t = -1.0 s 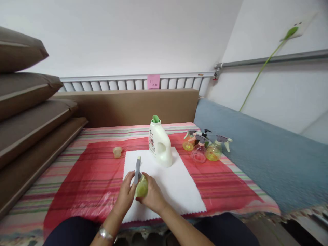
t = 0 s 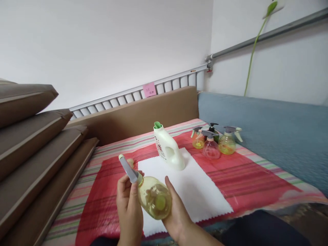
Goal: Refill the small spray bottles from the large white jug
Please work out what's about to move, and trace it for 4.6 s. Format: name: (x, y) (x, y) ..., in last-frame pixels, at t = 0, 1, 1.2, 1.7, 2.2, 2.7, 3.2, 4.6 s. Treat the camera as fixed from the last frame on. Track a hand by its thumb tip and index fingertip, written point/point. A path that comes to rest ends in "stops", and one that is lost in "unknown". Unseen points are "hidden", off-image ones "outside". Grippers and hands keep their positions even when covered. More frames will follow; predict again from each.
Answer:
translucent yellow spray bottle: (154, 197) (154, 196) (154, 196) (153, 199) (155, 199) (147, 208) (146, 206) (146, 204)
grey trigger spray head with tube: (129, 169) (127, 169) (124, 172) (120, 177) (117, 179) (110, 183) (111, 181) (110, 184)
left hand: (134, 180)/(132, 175) (131, 177)/(131, 168) (131, 177)/(130, 169) (127, 184)/(127, 178) (126, 185)/(125, 178) (117, 190)/(117, 180) (118, 188)/(118, 182) (120, 189)/(117, 187)
right hand: (165, 176)/(152, 183) (164, 180)/(151, 184) (168, 188)/(151, 187) (166, 181)/(147, 198) (171, 196)/(152, 194) (163, 193)/(141, 207) (163, 189)/(144, 212) (162, 193)/(146, 193)

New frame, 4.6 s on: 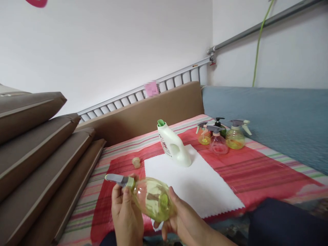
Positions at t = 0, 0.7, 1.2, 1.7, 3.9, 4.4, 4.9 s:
translucent yellow spray bottle: (153, 198) (155, 202) (157, 204) (158, 203) (237, 158) (235, 158) (233, 158)
grey trigger spray head with tube: (118, 180) (121, 180) (124, 180) (125, 182) (242, 143) (235, 141) (233, 140)
left hand: (127, 184)/(124, 182) (130, 186)/(126, 184) (134, 184)/(129, 181) (135, 189)/(130, 184) (180, 204)/(171, 183) unknown
right hand: (168, 188)/(152, 188) (169, 187)/(150, 210) (167, 184)/(151, 216) (169, 192)/(153, 206) (230, 153)/(236, 153) (229, 153)/(233, 148) (244, 171)/(248, 165)

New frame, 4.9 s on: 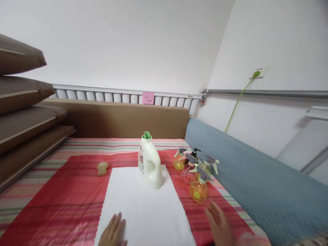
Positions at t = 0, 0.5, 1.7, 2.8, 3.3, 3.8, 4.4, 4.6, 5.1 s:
large white jug with green spout: (150, 161) (150, 161) (150, 161) (150, 161) (150, 161) (148, 162) (133, 182) (133, 183) (126, 179)
right hand: (205, 207)/(208, 201) (159, 235)/(158, 224) (122, 169)/(130, 163) (126, 183)/(135, 159) (137, 175)/(147, 160) (146, 165)/(150, 162) (132, 187)/(138, 182) (129, 191)/(137, 185) (122, 203)/(122, 192)

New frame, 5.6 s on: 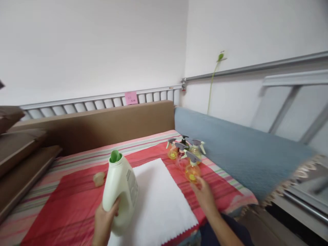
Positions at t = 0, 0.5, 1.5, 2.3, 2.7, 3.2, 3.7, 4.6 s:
translucent yellow spray bottle: (193, 172) (191, 174) (171, 189) (162, 206) (162, 192) (169, 192) (162, 188) (159, 189)
grey trigger spray head with tube: (193, 158) (192, 159) (173, 175) (160, 188) (148, 176) (154, 171) (145, 167) (146, 171)
large white jug with green spout: (120, 191) (124, 190) (126, 184) (134, 178) stops
left hand: (119, 198)/(114, 210) (116, 198)/(113, 207) (112, 192)/(100, 179) (173, 195)/(166, 187) (160, 180)/(156, 175) (165, 177)/(163, 172) (151, 172)/(149, 166) (155, 174)/(149, 166)
right hand: (191, 182)/(192, 176) (185, 163)/(189, 161) (168, 182)/(168, 179) (157, 198)/(156, 181) (166, 184)/(161, 174) (176, 182)/(165, 183) (175, 185)/(163, 175) (168, 183)/(156, 184)

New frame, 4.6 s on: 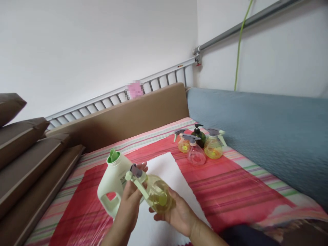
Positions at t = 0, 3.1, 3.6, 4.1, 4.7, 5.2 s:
translucent yellow spray bottle: (157, 193) hidden (181, 161) (164, 146) (155, 144) hidden
grey trigger spray head with tube: (136, 174) (88, 202) stops
large white jug with green spout: (115, 183) (116, 191) (127, 196) (131, 193) (133, 191) (130, 192)
left hand: (144, 180)/(142, 167) (109, 195)/(108, 188) (115, 197)/(118, 192) (118, 195)/(122, 188) stops

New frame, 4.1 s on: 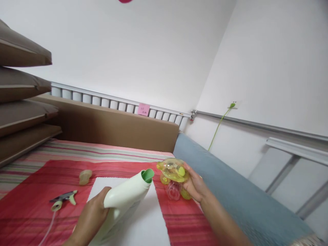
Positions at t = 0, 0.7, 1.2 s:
right hand: (182, 163)/(175, 162) (177, 159)/(171, 157) unknown

